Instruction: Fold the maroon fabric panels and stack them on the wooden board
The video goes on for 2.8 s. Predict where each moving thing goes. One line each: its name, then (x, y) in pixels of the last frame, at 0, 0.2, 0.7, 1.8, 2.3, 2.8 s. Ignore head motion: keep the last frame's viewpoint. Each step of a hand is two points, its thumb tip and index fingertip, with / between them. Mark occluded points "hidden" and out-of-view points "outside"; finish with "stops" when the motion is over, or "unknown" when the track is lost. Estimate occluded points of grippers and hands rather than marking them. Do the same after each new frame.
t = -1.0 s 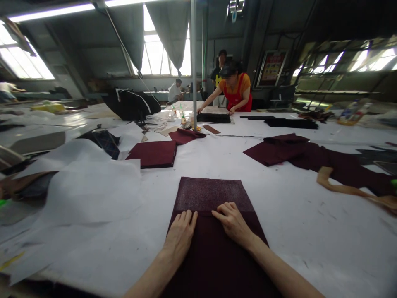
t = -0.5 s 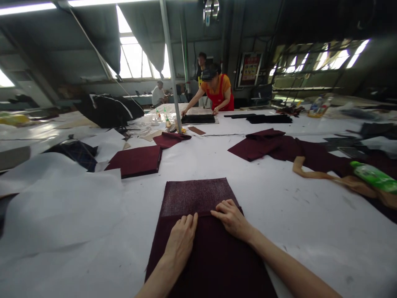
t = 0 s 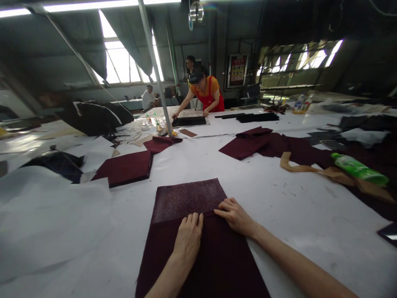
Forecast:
maroon fabric panel: (202, 258) (201, 257) (200, 256) (199, 251) (185, 270) outside
left hand: (194, 228)/(203, 214) (201, 227)/(209, 212) (214, 224)/(220, 211) outside unknown
right hand: (221, 213)/(213, 212) (225, 213)/(217, 212) (237, 212)/(231, 211) (153, 233)/(152, 230) (141, 250)/(141, 251) unknown

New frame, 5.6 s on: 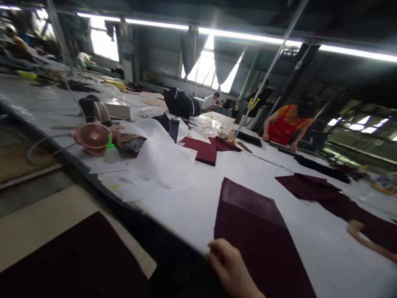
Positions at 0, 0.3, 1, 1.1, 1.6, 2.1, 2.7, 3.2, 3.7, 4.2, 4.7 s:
maroon fabric panel: (261, 255) (260, 248) (264, 237) (266, 237) (261, 243) (262, 234) (260, 232) (261, 234) (264, 239) (265, 242) (269, 245)
right hand: (210, 253)/(207, 252) (241, 211)/(240, 210) (245, 213)/(243, 215) (245, 212)/(242, 215) (290, 225)/(291, 222) (240, 204)/(237, 204) (241, 207)/(234, 203) (240, 209)/(233, 203) (242, 209)/(236, 206) (257, 214)/(249, 209) (268, 219)/(260, 216)

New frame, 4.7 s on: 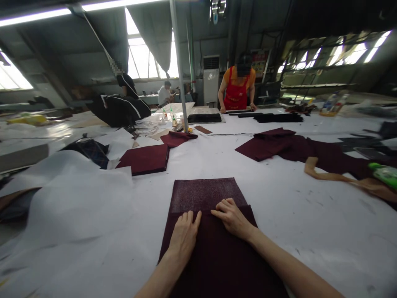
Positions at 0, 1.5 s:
maroon fabric panel: (216, 255) (222, 249)
left hand: (191, 225)/(200, 211) (232, 221)/(240, 210)
right hand: (219, 214)/(211, 214) (249, 214)/(244, 211)

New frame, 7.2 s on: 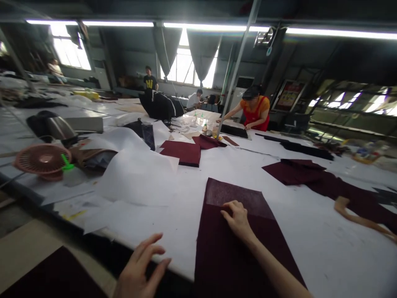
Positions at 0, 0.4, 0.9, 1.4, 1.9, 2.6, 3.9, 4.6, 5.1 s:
maroon fabric panel: (245, 255) (247, 243) (246, 245) (244, 242) (244, 237) (244, 237) (248, 245) stops
left hand: (165, 262)/(161, 257) (218, 216)/(222, 205) (222, 215)/(223, 210) (221, 215)/(221, 207) (212, 204)/(215, 204) (211, 209)/(214, 206) (219, 216)/(228, 207) (240, 221)/(248, 213) (254, 225)/(258, 216)
right hand: (224, 210)/(224, 209) (227, 213)/(226, 213) (240, 214)/(239, 203) (241, 209)/(238, 201) (227, 206)/(222, 206) (227, 209)/(219, 206) (250, 214)/(242, 211) (266, 219)/(257, 216) (275, 222)/(266, 218)

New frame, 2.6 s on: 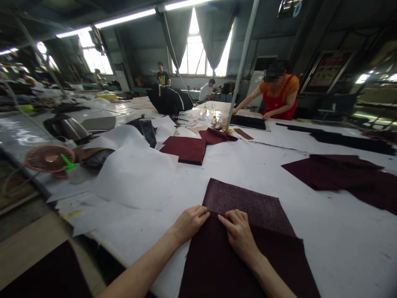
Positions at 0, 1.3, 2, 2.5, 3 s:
maroon fabric panel: (245, 263) (251, 274) (255, 278) (255, 276) (256, 274)
left hand: (207, 220)/(211, 216) (215, 229)/(230, 218) (243, 239)/(255, 228) (262, 245)/(270, 233) (274, 249)/(283, 238)
right hand: (227, 222)/(216, 216) (258, 231)/(246, 225) (280, 240)/(267, 234) (295, 246)/(281, 238) (304, 251)/(293, 243)

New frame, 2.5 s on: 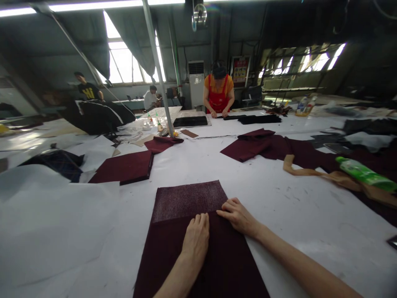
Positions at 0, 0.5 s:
left hand: (204, 228)/(209, 213) (213, 225)/(219, 212)
right hand: (225, 214)/(216, 213) (231, 215)/(224, 212)

